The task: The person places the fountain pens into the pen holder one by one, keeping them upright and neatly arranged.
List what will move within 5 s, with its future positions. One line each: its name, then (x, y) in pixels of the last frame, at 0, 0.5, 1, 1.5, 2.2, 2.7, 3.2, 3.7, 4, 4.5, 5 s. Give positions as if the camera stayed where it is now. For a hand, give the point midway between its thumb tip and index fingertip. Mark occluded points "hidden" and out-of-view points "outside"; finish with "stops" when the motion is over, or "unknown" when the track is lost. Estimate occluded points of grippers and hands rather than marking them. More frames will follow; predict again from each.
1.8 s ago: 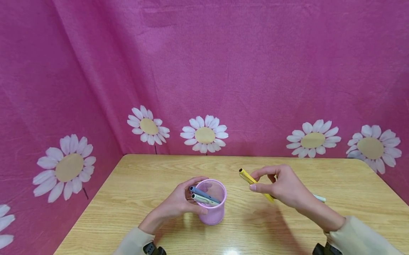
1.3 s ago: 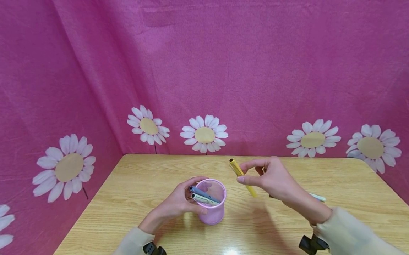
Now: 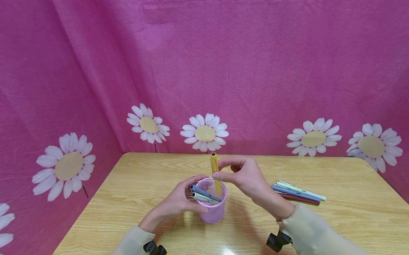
yellow fountain pen: (216, 174) (215, 180) (216, 184) (213, 193) (208, 195) stops
right hand: (216, 169) (214, 174) (216, 177) (214, 182) (245, 188) (269, 193) (289, 200) (293, 200) (292, 199) (289, 201) (287, 200)

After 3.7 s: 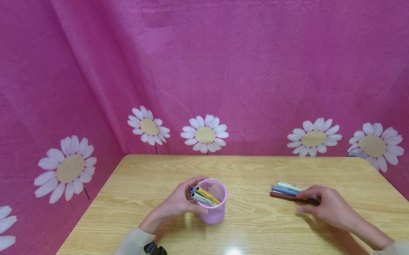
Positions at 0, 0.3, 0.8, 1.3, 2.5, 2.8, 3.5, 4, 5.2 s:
dark red fountain pen: (295, 199) (295, 199) (292, 200) (292, 203) (284, 207) (281, 208) (277, 209) (277, 209) (267, 204)
right hand: (294, 200) (293, 199) (290, 201) (288, 200) (277, 206) (274, 206) (272, 207) (270, 207) (263, 202)

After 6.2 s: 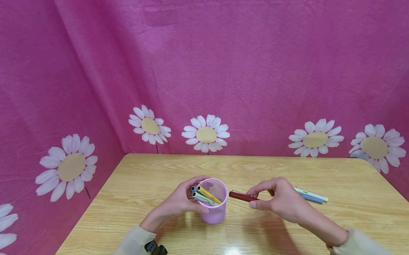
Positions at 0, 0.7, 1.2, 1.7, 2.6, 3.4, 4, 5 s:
dark red fountain pen: (254, 200) (235, 189) (226, 183) (219, 179) (216, 186) (213, 190) (204, 200) (204, 200)
right hand: (248, 197) (231, 185) (223, 180) (217, 176) (215, 182) (215, 189) (228, 187) (292, 191)

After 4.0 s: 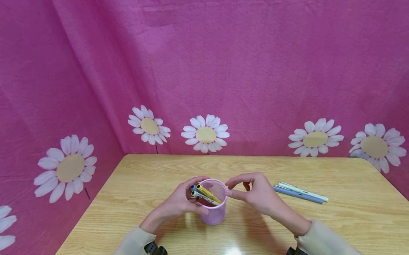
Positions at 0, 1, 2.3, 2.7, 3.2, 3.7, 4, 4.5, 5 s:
blue fountain pen: (298, 195) (298, 195) (295, 199) (295, 199) (293, 202) (290, 203) (287, 203) (284, 203) (283, 203)
right hand: (227, 187) (291, 191) (291, 197) (289, 197) (286, 201) (282, 201) (279, 201) (276, 201) (275, 202)

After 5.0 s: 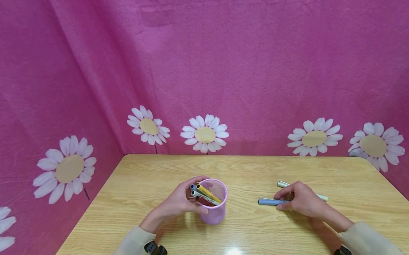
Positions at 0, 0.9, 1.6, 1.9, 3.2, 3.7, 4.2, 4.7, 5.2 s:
blue fountain pen: (282, 203) (280, 202) (278, 202) (277, 201) (263, 193) (253, 189) (243, 186) (230, 181) (221, 177)
right hand: (274, 201) (275, 200) (273, 200) (271, 198) (258, 188) (250, 184) (241, 180) (229, 176) (221, 172)

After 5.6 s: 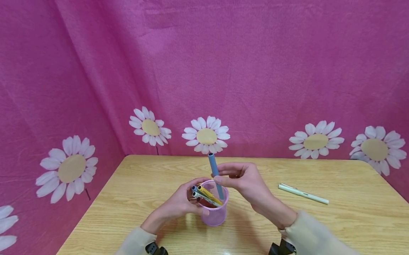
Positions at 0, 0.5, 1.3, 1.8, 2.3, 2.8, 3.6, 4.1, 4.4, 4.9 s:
blue fountain pen: (217, 176) (215, 180) (217, 185) (210, 198) stops
right hand: (217, 172) (215, 176) (217, 180) (220, 185) (251, 187) (277, 188) (297, 191) stops

